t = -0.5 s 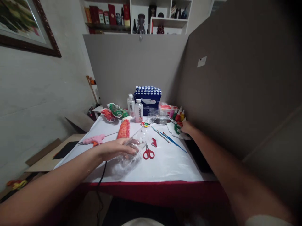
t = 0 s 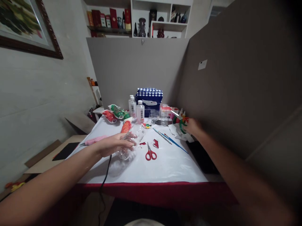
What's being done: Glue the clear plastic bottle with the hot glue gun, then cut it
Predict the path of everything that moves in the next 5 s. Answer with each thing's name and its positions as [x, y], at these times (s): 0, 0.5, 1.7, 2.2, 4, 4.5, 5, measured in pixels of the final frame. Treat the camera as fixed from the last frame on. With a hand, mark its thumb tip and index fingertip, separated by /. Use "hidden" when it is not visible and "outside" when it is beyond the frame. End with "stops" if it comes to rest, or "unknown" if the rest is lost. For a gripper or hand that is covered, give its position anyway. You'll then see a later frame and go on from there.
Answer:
clear plastic bottle piece: [129, 144] [126, 144] [138, 128] [132, 116] [128, 106] [132, 111] [134, 112]
large scissors with green and red handles: [183, 120] [189, 110] [165, 140] [175, 154] hidden hidden [149, 131]
left hand: [134, 145]/[136, 139] [130, 151]/[134, 144] [136, 127]/[134, 122] [127, 115]/[131, 111] [135, 111]/[138, 109] [139, 118]/[141, 111] [134, 109]/[138, 108]

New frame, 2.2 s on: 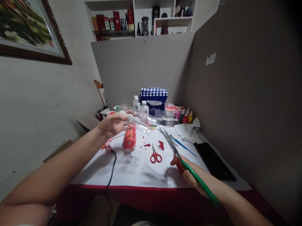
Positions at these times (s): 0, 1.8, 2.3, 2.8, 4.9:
clear plastic bottle piece: [134, 119] [130, 107] [135, 113] [136, 114] [140, 125]
large scissors with green and red handles: [180, 160] hidden hidden [154, 140] hidden
left hand: [129, 117]/[133, 113] [137, 113]/[140, 110] [141, 120]/[144, 113] [136, 111]/[141, 109] [140, 123]/[142, 117]

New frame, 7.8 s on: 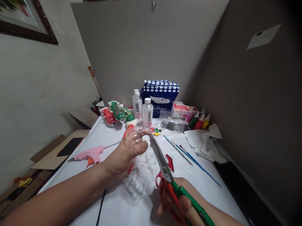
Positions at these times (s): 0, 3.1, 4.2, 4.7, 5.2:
clear plastic bottle piece: hidden [144, 143] [151, 121] [145, 119] [141, 122]
large scissors with green and red handles: hidden [186, 170] [183, 166] [181, 166] [176, 165]

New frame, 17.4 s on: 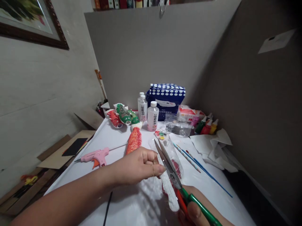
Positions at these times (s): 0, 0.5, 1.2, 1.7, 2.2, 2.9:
clear plastic bottle piece: [167, 169] [165, 166] [158, 169] [162, 168] [152, 157] [150, 152]
large scissors with green and red handles: hidden [177, 180] [181, 170] [189, 167] [188, 153] [160, 138]
left hand: [169, 171]/[158, 176] [166, 163]/[155, 168] [166, 164]/[155, 169] [174, 180]/[161, 184] [148, 151]/[133, 157] [134, 143]/[124, 147]

